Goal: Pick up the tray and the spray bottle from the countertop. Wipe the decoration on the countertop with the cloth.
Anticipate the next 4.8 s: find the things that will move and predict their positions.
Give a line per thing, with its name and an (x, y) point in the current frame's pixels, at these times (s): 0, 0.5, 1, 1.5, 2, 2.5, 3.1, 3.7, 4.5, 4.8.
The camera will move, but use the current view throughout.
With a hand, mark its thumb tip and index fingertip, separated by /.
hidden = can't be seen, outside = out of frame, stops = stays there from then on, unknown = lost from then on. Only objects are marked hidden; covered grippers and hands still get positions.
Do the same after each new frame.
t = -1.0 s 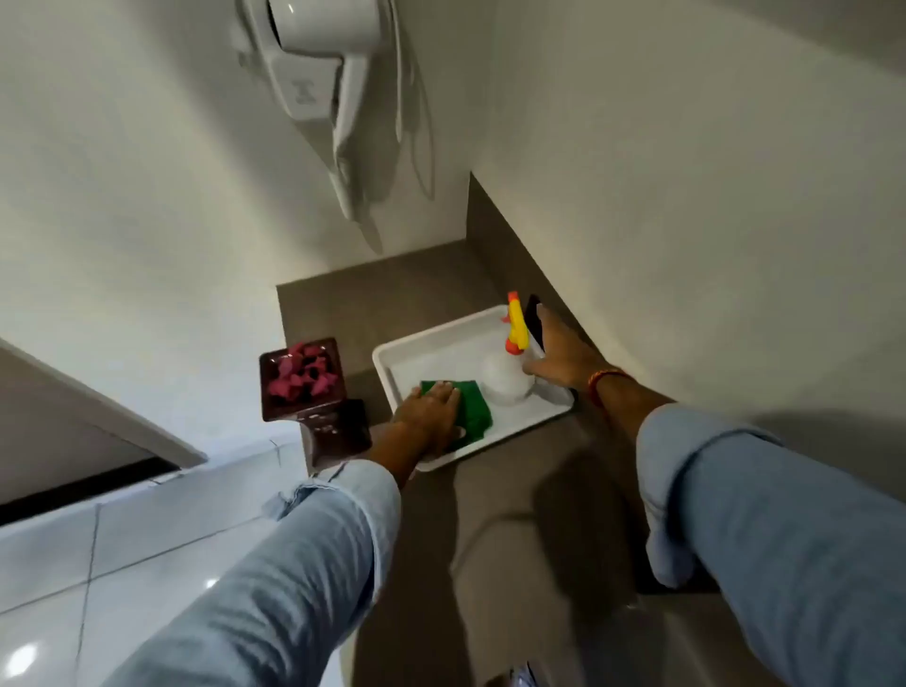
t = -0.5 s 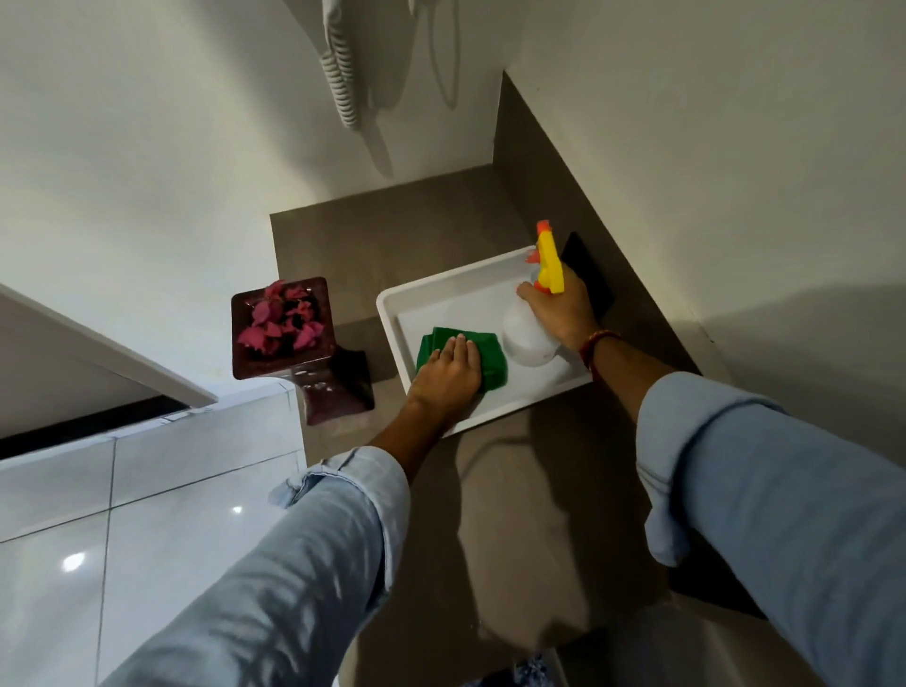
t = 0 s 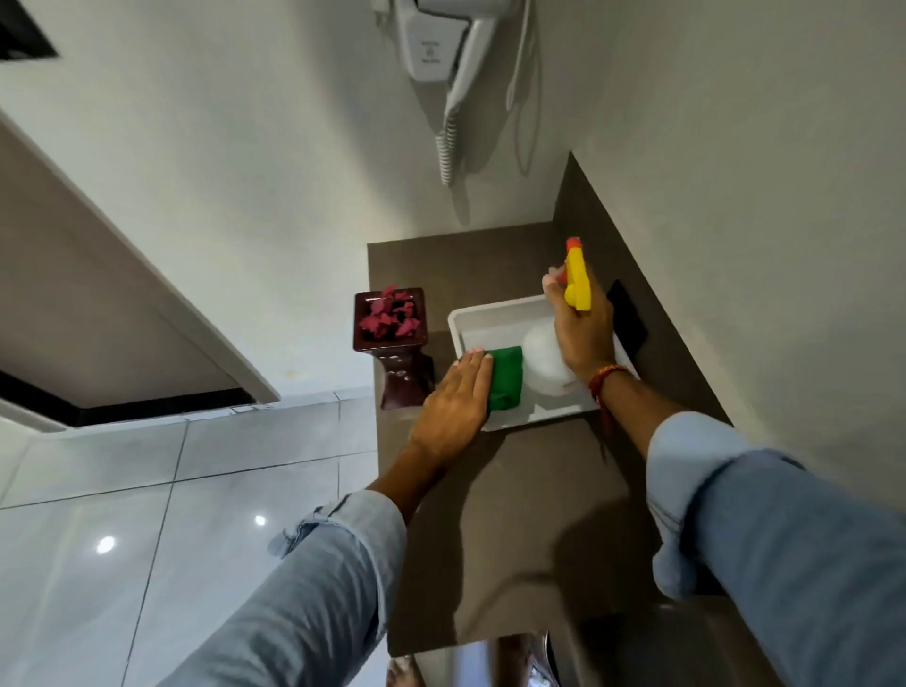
white spray bottle with yellow nozzle: (555, 340) (429, 521) (497, 412) (549, 363) (557, 363) stops
green cloth: (500, 378) (335, 439) (353, 428) (376, 410) (381, 404) (374, 391) (393, 376) (362, 364) (377, 379) (393, 383)
left hand: (478, 411)/(480, 366) (330, 490)/(315, 437) (355, 460)/(340, 423) (383, 432)/(365, 406) (392, 426)/(373, 404) (388, 410)/(351, 387) (416, 388)/(371, 365) (368, 372)/(346, 361) (392, 392)/(363, 381) (416, 392)/(376, 384)
right hand: (548, 277)/(557, 257) (389, 444)/(397, 469) (482, 345)/(483, 346) (542, 313)/(559, 300) (456, 376)/(476, 347) (408, 339)/(416, 282) stops

